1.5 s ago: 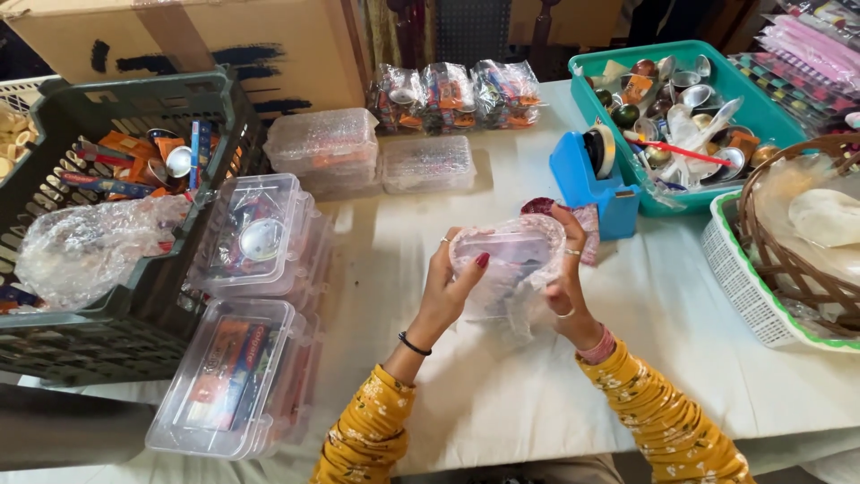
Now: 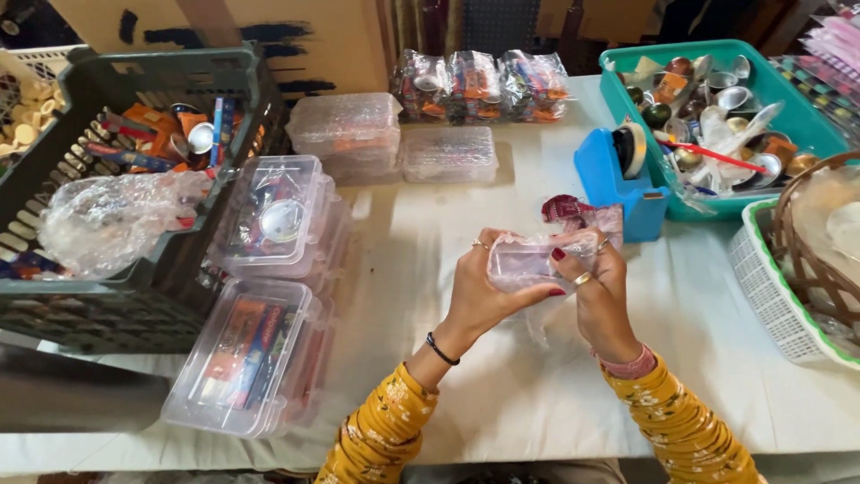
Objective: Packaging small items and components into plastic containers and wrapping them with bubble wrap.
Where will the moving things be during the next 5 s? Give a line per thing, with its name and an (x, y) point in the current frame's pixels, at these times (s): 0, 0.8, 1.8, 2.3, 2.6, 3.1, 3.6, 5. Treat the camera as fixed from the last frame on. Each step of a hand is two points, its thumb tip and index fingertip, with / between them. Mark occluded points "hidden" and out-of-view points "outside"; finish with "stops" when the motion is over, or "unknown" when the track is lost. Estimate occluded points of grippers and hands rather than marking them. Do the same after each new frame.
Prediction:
clear plastic container in bubble wrap: (537, 273) (520, 269) (517, 275) stops
left hand: (557, 288)/(520, 243) (530, 254)/(509, 245) (532, 257)/(514, 242) (500, 252)/(490, 217) (486, 243)/(497, 219) (497, 254)/(508, 229) (493, 255)/(508, 230) (496, 247)/(498, 242)
right hand: (563, 256)/(562, 243) (564, 257)/(568, 258) (554, 260)/(547, 242) (530, 266)/(539, 242) (524, 270)/(532, 248) (525, 270)/(530, 252) (531, 271)/(538, 254) (545, 268)/(529, 252)

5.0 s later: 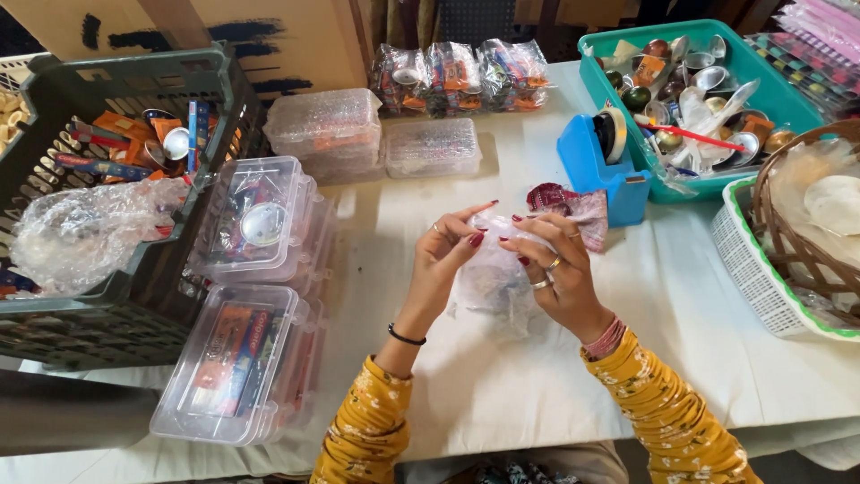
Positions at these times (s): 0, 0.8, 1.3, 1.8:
left hand: (475, 237)/(476, 232) (481, 243)/(490, 230) (478, 242)/(487, 210) (482, 264)/(497, 211)
right hand: (524, 256)/(506, 241) (517, 254)/(535, 236) (517, 253)/(530, 238) (515, 261)/(530, 249)

